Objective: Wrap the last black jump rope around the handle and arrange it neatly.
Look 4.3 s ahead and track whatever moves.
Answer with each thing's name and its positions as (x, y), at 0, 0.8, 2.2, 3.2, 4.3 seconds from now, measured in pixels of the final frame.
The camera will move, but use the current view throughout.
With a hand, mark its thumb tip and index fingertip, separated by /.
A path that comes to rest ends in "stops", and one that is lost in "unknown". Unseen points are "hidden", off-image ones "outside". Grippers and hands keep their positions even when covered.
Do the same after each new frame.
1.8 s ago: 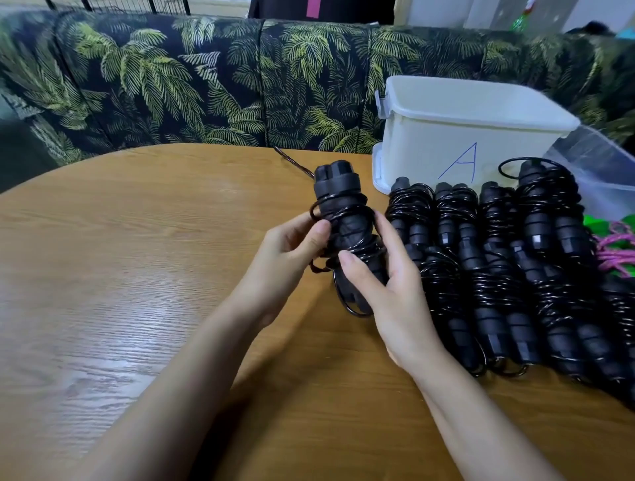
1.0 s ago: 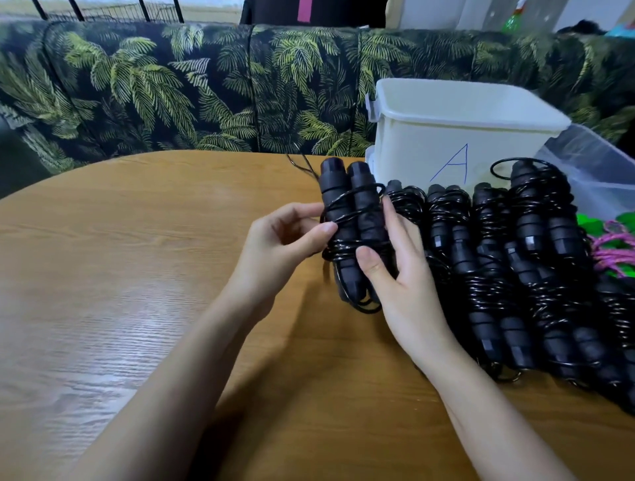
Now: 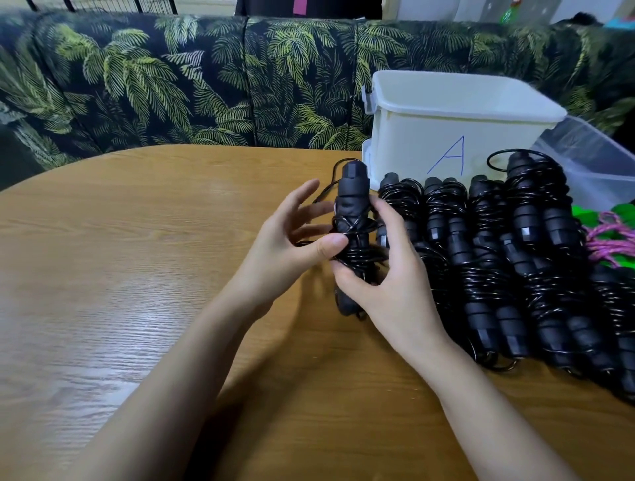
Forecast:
black jump rope: (353, 238) (347, 243) (355, 234) (341, 250) (359, 239)
left hand: (344, 239)/(323, 183) (324, 225)/(316, 180) (343, 226)/(328, 193) (328, 222)/(319, 193) (337, 228)/(333, 189)
right hand: (330, 263)/(364, 198) (339, 258)/(360, 190) (329, 265)/(367, 189) (327, 259)/(359, 194) (328, 270)/(379, 196)

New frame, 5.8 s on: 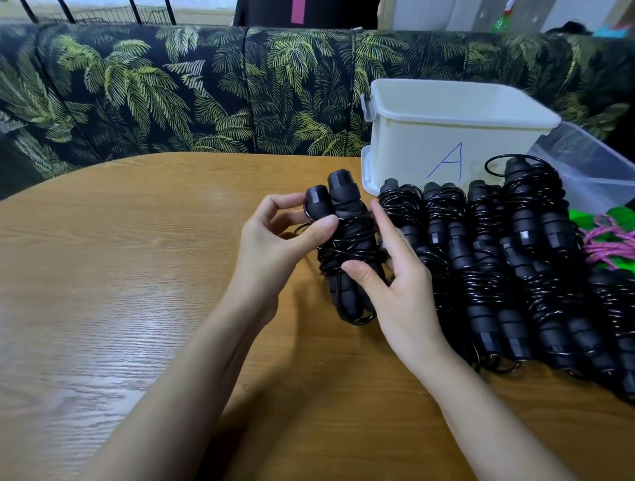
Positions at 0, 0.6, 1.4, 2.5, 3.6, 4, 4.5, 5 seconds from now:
black jump rope: (345, 245) (351, 242) (372, 245) (353, 252) (350, 238) (351, 240) (363, 240) (358, 241)
left hand: (330, 224)/(312, 200) (340, 227)/(316, 201) (338, 227)/(325, 195) (341, 243)/(322, 221) (347, 234)/(317, 190) (353, 244)/(326, 197) (352, 256)/(335, 192) (328, 229)/(320, 219)
right hand: (341, 260)/(371, 197) (344, 252)/(370, 190) (343, 261)/(381, 203) (326, 273)/(358, 209) (346, 247)/(389, 190) (329, 289)/(374, 202) (345, 275)/(388, 198) (339, 270)/(382, 197)

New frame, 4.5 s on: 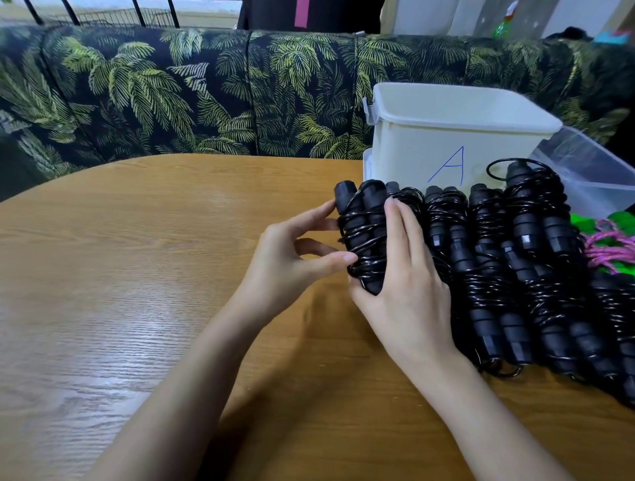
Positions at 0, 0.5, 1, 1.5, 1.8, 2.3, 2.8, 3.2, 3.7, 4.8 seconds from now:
black jump rope: (365, 243) (361, 244) (342, 252) (343, 251) (355, 248) (361, 253) (349, 258) (343, 260) (354, 259) (351, 267)
left hand: (355, 258)/(338, 194) (331, 232)/(324, 222) (321, 227)/(342, 201) (340, 228)/(326, 206) (338, 233)/(326, 202) (348, 232)/(323, 181) (314, 207)/(308, 254) (308, 212)/(312, 204) (325, 224)/(328, 216) (302, 239)/(320, 227)
right hand: (347, 278)/(391, 201) (341, 272)/(385, 200) (324, 288)/(348, 204) (318, 283)/(348, 203) (337, 273)/(365, 197) (342, 269)/(363, 207) (342, 274)/(355, 211) (331, 274)/(349, 205) (331, 278)/(351, 225) (326, 291)/(343, 226)

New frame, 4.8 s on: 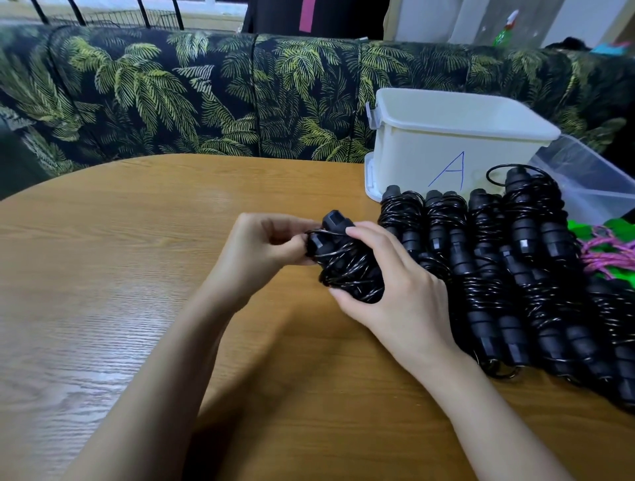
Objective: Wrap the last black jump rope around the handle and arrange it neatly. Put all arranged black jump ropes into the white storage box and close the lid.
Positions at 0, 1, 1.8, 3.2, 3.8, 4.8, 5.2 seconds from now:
black jump rope: (352, 268) (351, 275) (327, 269) (475, 210) stops
white storage box marked A: (457, 148) (457, 148) (457, 148) (457, 148) (461, 129) (248, 206) (226, 209)
left hand: (305, 240)/(323, 228) (321, 232)/(334, 242) (300, 208)/(318, 216) (435, 177)/(419, 159) (438, 139)/(427, 119) (217, 284)/(198, 252) (159, 216)/(99, 150)
right hand: (329, 291)/(346, 227) (325, 292)/(348, 232) (327, 286)/(339, 237) (491, 172)/(512, 137) (465, 150)/(490, 141) (291, 277)/(310, 259) (293, 275)/(294, 260)

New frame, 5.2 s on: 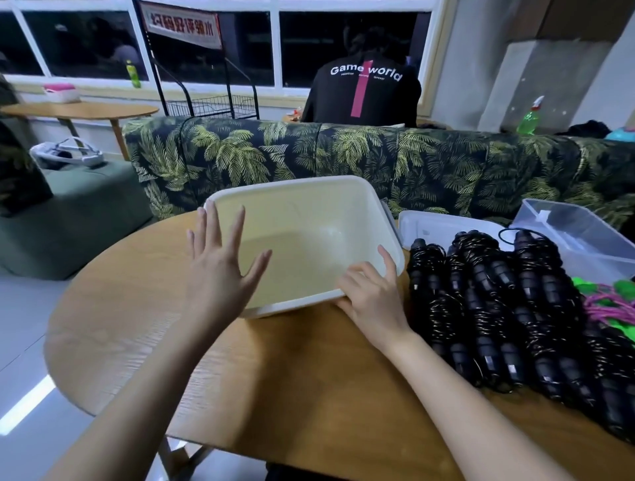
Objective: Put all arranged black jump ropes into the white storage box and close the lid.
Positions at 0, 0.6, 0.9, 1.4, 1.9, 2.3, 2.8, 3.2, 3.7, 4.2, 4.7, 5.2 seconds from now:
black jump rope: (483, 263) (483, 263) (483, 263) (483, 263) (483, 263) (483, 263) (483, 263) (483, 263) (483, 263) (477, 258) (487, 227) (342, 245)
white storage box marked A: (303, 246) (304, 244) (305, 245) (320, 244) (347, 241) (350, 240) (352, 241) (342, 237) (337, 245) (340, 243) (341, 243) (345, 245)
black jump rope: (444, 327) (444, 327) (435, 322) (448, 275) (313, 246) (292, 257) (296, 266) (288, 258) (296, 257) (298, 255) (297, 256) (293, 255)
left hand: (267, 247)/(240, 207) (272, 249)/(243, 211) (273, 252)/(244, 212) (284, 246)/(263, 209) (278, 228)/(267, 193) (280, 229)/(273, 193) (304, 254)/(310, 224) (325, 273)/(304, 250) (340, 270)/(309, 250) (346, 268)/(303, 262) (343, 270)/(306, 260) (349, 276)/(301, 250)
right hand: (341, 298)/(344, 285) (411, 322)/(461, 284) (414, 334)/(448, 290) (443, 275)/(464, 252) (310, 245)/(329, 227) (283, 242)/(297, 244) (338, 206)/(318, 236) (340, 267)/(369, 297) (432, 254)/(423, 240) (456, 264)/(494, 242) (472, 219)/(492, 211) (327, 238)/(336, 241)

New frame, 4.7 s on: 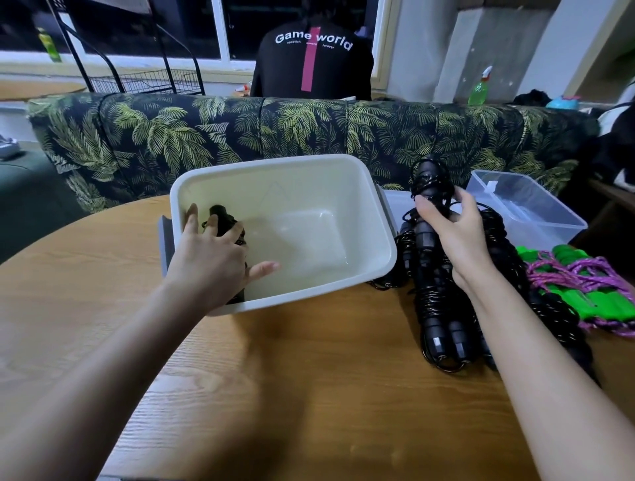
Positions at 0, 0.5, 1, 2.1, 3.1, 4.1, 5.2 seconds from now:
black jump rope: (431, 203) (282, 233) (261, 256) (254, 251) (253, 253) (256, 259) (247, 257)
white storage box marked A: (281, 231) (284, 233) (284, 235) (268, 232) (266, 234) (278, 241) (259, 239)
black jump rope: (228, 250) (223, 250) (211, 251) (215, 252) (214, 256) (208, 252) (208, 253)
black jump rope: (443, 312) (443, 312) (443, 312) (443, 312) (437, 267) (289, 252) (281, 248)
left hand: (280, 262)/(246, 252) (284, 269)/(239, 242) (288, 248)/(280, 209) (281, 270)/(277, 242) (278, 279)/(277, 246) (301, 254)/(288, 197) (302, 270)/(297, 240)
right hand: (414, 196)/(437, 185) (264, 227)/(277, 228) (290, 201)/(279, 227) (423, 261)/(433, 238) (428, 265)/(442, 243) (330, 189)/(309, 213) (384, 275)/(383, 243)

